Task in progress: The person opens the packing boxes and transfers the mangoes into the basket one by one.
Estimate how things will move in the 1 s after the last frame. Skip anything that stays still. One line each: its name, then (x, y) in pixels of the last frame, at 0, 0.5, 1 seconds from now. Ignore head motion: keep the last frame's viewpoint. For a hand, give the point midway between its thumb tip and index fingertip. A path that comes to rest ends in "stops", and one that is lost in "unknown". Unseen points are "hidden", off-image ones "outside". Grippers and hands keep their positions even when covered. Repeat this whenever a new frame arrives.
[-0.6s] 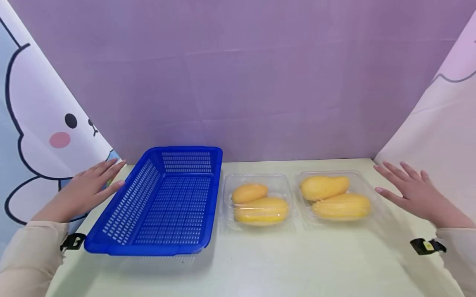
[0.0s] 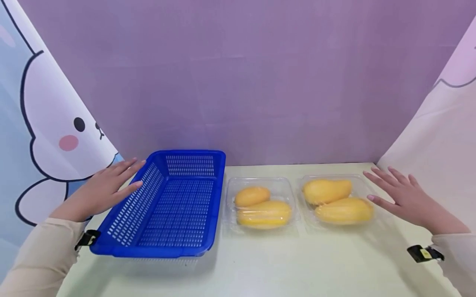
left hand: (140, 173) (162, 171) (191, 176)
right hand: (366, 186) (344, 192) (320, 199)

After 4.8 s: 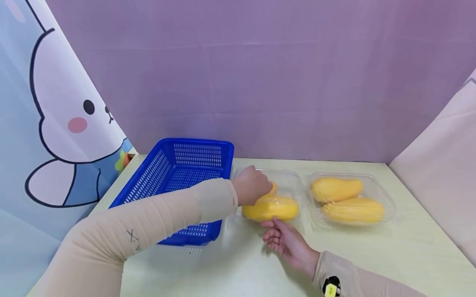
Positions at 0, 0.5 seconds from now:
left hand: (256, 196) (258, 182)

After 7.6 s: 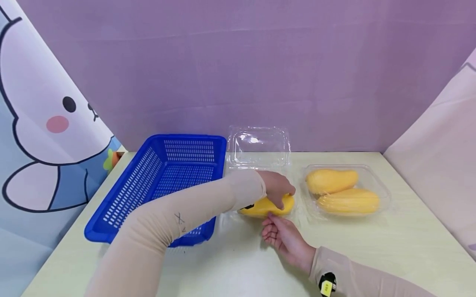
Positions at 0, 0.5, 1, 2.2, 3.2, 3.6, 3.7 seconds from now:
long yellow mango: (266, 205) (268, 205) (266, 206) (268, 206) (279, 191) (278, 180) (275, 177)
left hand: (286, 204) (286, 207) (282, 209) (288, 206) (303, 189) (300, 177) (297, 175)

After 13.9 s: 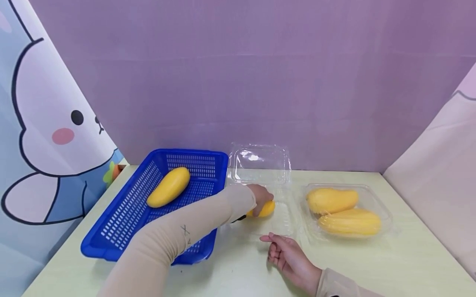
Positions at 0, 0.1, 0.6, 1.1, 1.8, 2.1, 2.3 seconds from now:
small orange-yellow mango: (256, 207) (256, 207) (256, 207) (260, 206) (266, 192) (264, 182) (260, 176)
left hand: (260, 210) (260, 210) (261, 210) (264, 209) (273, 194) (273, 183) (270, 178)

